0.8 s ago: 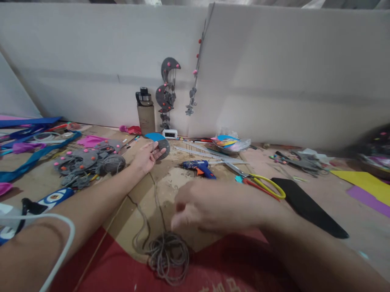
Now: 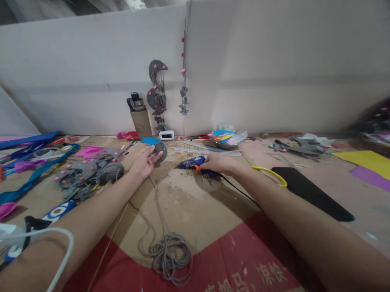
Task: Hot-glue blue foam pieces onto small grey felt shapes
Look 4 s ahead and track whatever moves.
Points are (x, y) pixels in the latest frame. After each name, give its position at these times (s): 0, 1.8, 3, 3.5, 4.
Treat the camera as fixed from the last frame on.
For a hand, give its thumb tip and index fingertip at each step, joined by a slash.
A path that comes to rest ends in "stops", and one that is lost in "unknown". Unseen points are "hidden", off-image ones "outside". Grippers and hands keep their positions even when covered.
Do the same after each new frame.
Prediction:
blue hot glue gun: (197, 164) (185, 153) stops
left hand: (153, 147)/(151, 148) (166, 152)/(162, 156) (166, 153)/(163, 157) (165, 152)/(163, 155) (164, 151)/(160, 154)
right hand: (199, 167)/(205, 170) (184, 163)/(182, 157) (183, 164)/(183, 155) stops

